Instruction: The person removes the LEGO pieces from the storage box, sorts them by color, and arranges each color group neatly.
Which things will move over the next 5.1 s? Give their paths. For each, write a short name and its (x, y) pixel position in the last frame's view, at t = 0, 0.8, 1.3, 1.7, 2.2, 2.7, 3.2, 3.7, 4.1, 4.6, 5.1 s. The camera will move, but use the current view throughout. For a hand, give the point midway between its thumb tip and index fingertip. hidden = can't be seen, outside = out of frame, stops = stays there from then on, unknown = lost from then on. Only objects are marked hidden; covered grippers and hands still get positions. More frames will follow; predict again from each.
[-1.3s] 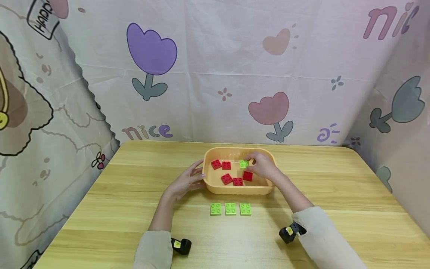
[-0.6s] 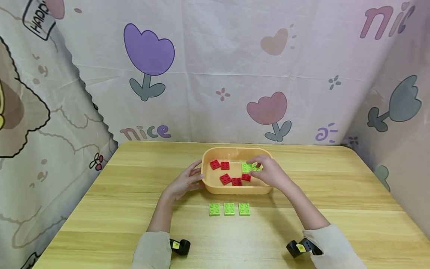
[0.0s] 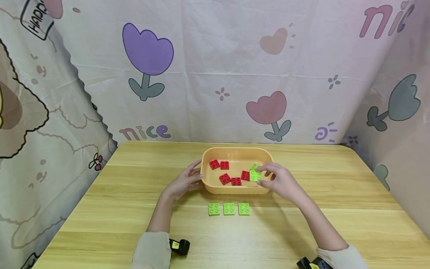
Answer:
green LEGO brick: (255, 176) (261, 199) (261, 204) (260, 207) stops
right hand: (254, 179) (260, 203) (259, 208) (257, 211) (257, 211) (257, 211) (257, 212) (257, 211) (257, 209) (260, 197) (256, 174)

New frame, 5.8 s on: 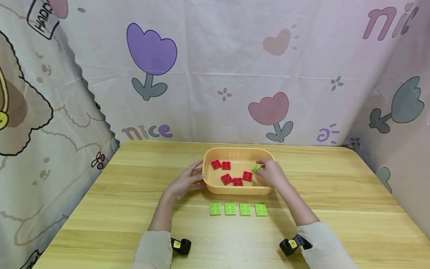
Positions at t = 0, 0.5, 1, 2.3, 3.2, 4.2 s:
green LEGO brick: (257, 167) (248, 166) (248, 166) (248, 161) (257, 168) (279, 198)
right hand: (253, 168) (245, 168) (246, 168) (246, 164) (253, 170) (276, 200)

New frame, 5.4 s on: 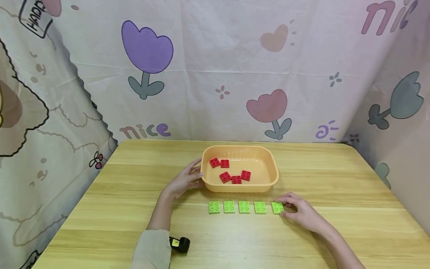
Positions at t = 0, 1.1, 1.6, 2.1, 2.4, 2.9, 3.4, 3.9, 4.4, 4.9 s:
right hand: (274, 210) (274, 199) (255, 180) (230, 166) (220, 162) (213, 161) (211, 165) stops

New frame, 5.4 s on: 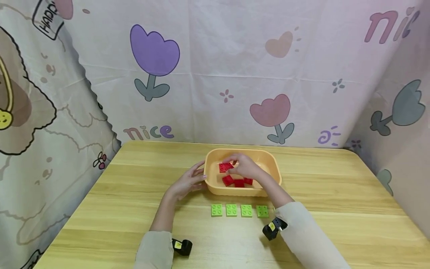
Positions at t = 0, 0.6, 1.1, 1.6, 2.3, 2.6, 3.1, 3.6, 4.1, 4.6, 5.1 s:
red LEGO brick: (223, 167) (227, 171) (226, 183) (223, 205) (217, 223) (217, 224) (216, 227) stops
right hand: (220, 169) (224, 173) (223, 187) (220, 208) (213, 227) (214, 228) (213, 230) (212, 230) (211, 228) (219, 200) (225, 173)

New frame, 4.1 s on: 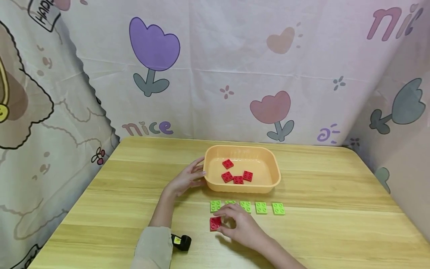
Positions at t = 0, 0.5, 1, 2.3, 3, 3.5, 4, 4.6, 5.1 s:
red LEGO brick: (227, 177) (227, 177) (227, 177) (227, 177) (226, 178) (228, 173) (230, 172) (234, 185) (234, 203)
right hand: (211, 225) (219, 197) (224, 170) (224, 178) (223, 179) (225, 174) (227, 174) (232, 187) (231, 206)

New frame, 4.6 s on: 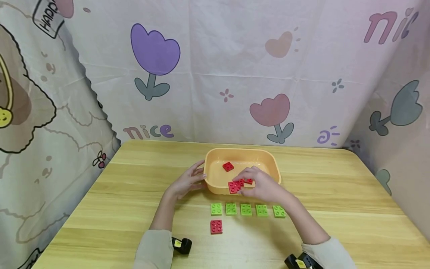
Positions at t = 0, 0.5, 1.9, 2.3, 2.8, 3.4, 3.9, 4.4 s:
red LEGO brick: (234, 187) (235, 205) (232, 225) stops
right hand: (232, 188) (231, 208) (228, 228) (228, 228) (229, 223) (233, 185) (229, 163) (226, 166)

